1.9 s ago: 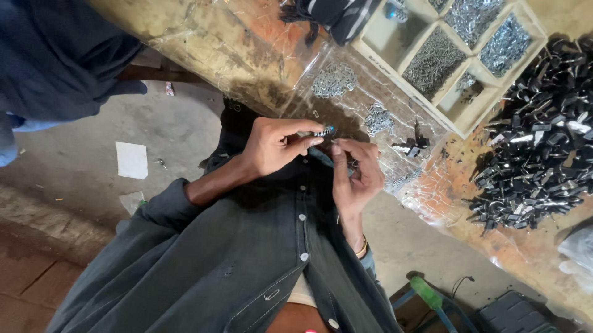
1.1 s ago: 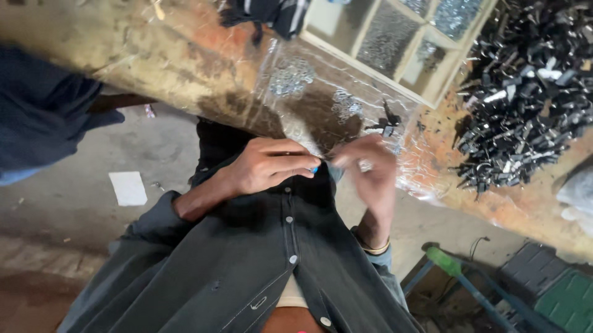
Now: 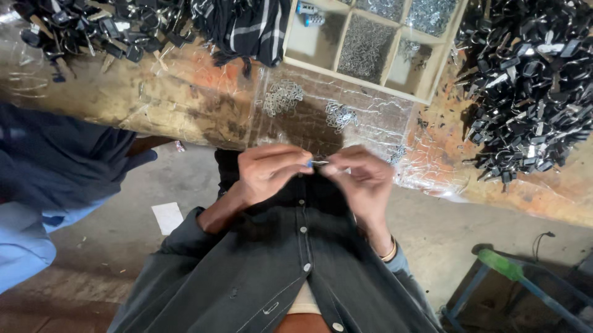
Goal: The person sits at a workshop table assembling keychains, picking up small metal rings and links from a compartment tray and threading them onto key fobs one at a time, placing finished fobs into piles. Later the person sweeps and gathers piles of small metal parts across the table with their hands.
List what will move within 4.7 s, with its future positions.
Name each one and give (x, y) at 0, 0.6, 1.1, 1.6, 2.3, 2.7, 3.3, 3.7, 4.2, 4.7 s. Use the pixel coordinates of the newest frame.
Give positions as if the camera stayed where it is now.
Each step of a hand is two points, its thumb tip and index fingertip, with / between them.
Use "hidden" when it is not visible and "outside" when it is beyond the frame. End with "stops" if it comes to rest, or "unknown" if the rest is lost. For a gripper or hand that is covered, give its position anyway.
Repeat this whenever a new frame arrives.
black-headed keys on a ring: (332, 165) (529, 95) hidden hidden hidden hidden hidden hidden hidden hidden
blue-tipped metal lock cylinder: (314, 19) (314, 19) (314, 19) (324, 20) (339, 22) (372, 36) (370, 28) (370, 27) (372, 37) (371, 40)
black-headed keys on a ring: hidden hidden hidden (471, 121) (395, 115) (389, 114) stops
left hand: (308, 168)/(306, 155) (312, 192)/(313, 171) (320, 64)/(319, 51) (310, 25)/(317, 18) (334, 24)/(338, 7) (366, 40)/(374, 23) (361, 26)/(371, 3) (361, 28)/(371, 2) (363, 41)/(370, 17) (365, 42)/(366, 21)
right hand: (326, 170)/(331, 159) (514, 69)/(524, 56) (464, 58)/(468, 52) (491, 105)/(487, 118) (395, 128)/(406, 126) (389, 63)/(398, 50) (374, 39)/(381, 28) (383, 34)/(386, 18) (392, 21)/(390, 18) (385, 25)/(380, 20)

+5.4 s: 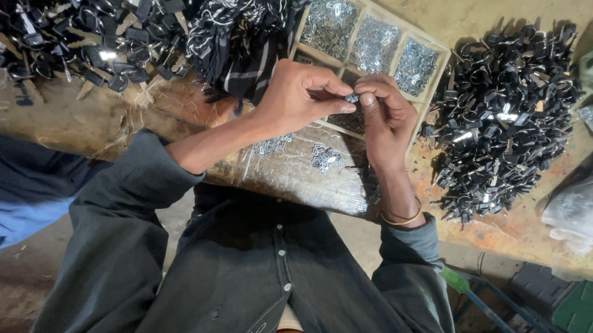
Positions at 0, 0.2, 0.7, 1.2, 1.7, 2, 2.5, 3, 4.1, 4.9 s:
right hand: (361, 96)/(358, 91) (360, 97)/(359, 92) (356, 103)/(360, 94) (360, 102)/(363, 97) (355, 105)/(356, 100) (371, 100)/(370, 86) (370, 92)/(374, 90) (363, 95)/(367, 91) (373, 96)/(373, 94) (363, 96)/(366, 97)

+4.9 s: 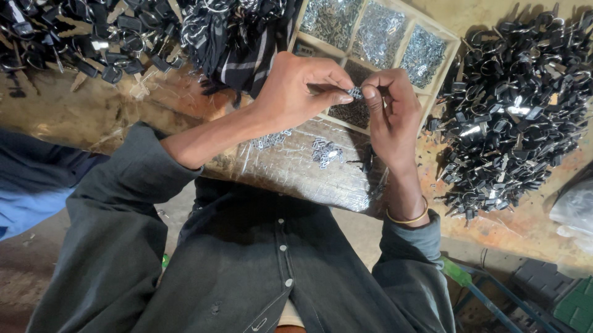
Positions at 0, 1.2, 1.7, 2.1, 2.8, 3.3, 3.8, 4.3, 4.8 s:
blue-tipped metal lock cylinder: (356, 93) (352, 91) (354, 93) (361, 91) (350, 103) (251, 163) (271, 185) (273, 182) (276, 183)
left hand: (347, 97)/(350, 85) (346, 97)/(348, 86) (347, 96)/(350, 88) (349, 94)/(351, 86) (336, 105)/(338, 96) (245, 170)/(241, 155) (265, 192)/(261, 183) (265, 190)/(261, 180) (267, 192)/(267, 183)
right hand: (366, 86)/(369, 87) (359, 91)/(364, 84) (360, 94)/(363, 85) (377, 94)/(375, 81) (360, 180)/(374, 176) (267, 199)/(272, 185) (280, 317)/outside (314, 235)/(318, 237) (282, 192)/(290, 179)

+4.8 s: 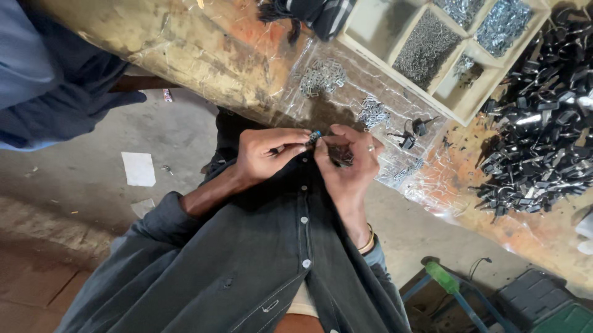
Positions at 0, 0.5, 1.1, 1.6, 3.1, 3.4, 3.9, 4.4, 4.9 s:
blue-tipped metal lock cylinder: (313, 138) (261, 112) (327, 149) (332, 154) stops
left hand: (302, 146)/(304, 136) (258, 121)/(251, 112) (318, 157)/(317, 146) (316, 161)/(321, 151) (324, 164)/(324, 152) stops
right hand: (321, 146)/(333, 133) (280, 122)/(291, 91) (344, 159)/(353, 154) (334, 165)/(351, 159) (367, 189)/(371, 187) (344, 173)/(349, 169) (339, 167)/(354, 163) (364, 179)/(385, 169) (353, 174)/(358, 171)

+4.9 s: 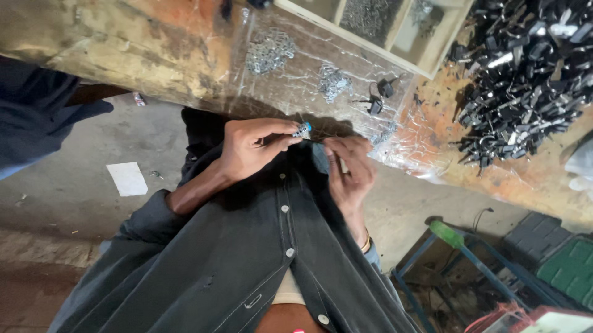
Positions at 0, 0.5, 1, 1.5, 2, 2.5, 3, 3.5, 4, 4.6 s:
blue-tipped metal lock cylinder: (302, 130) (304, 129) (252, 103) (255, 107) (294, 124) (301, 124) (305, 138) (302, 130) (305, 126) (313, 151)
left hand: (293, 139)/(294, 126) (291, 138)/(293, 129) (243, 116)/(240, 104) (248, 119)/(244, 107) (284, 133)/(284, 121) (289, 135)/(291, 121) (294, 143)/(296, 132) (294, 139)/(293, 126) (293, 138)/(295, 124) (302, 157)/(310, 146)
right hand: (325, 147)/(328, 143) (303, 139)/(313, 135) (279, 105)/(292, 77) (272, 120)/(291, 93) (328, 135)/(330, 124) (305, 135)/(315, 119) (324, 146)/(328, 134) (342, 153)/(345, 152) (308, 139)/(315, 122) (313, 153)/(327, 137)

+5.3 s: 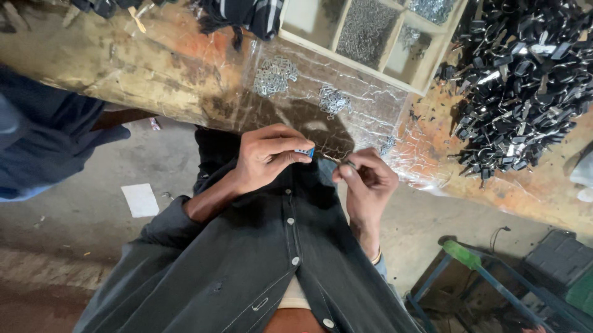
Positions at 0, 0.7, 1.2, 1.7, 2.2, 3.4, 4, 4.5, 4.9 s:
black-headed keys on a ring: (348, 166) (472, 122) hidden hidden hidden hidden hidden hidden hidden
blue-tipped metal lock cylinder: hidden outside outside outside outside outside (362, 15) (368, 10) (370, 11)
black-headed keys on a ring: (446, 72) (446, 72) (446, 96) (392, 110) (387, 116) (387, 116) hidden hidden hidden
left hand: (302, 153)/(310, 143) (256, 232)/(255, 205) unknown
right hand: (343, 169)/(350, 159) (453, 102)/(463, 93) (440, 97)/(449, 102) (384, 116)/(393, 105) (354, 37)/(361, 23) (375, 15)/(381, 8) (372, 23)/(370, 10) (377, 23)/(380, 9) (376, 26)/(378, 7)

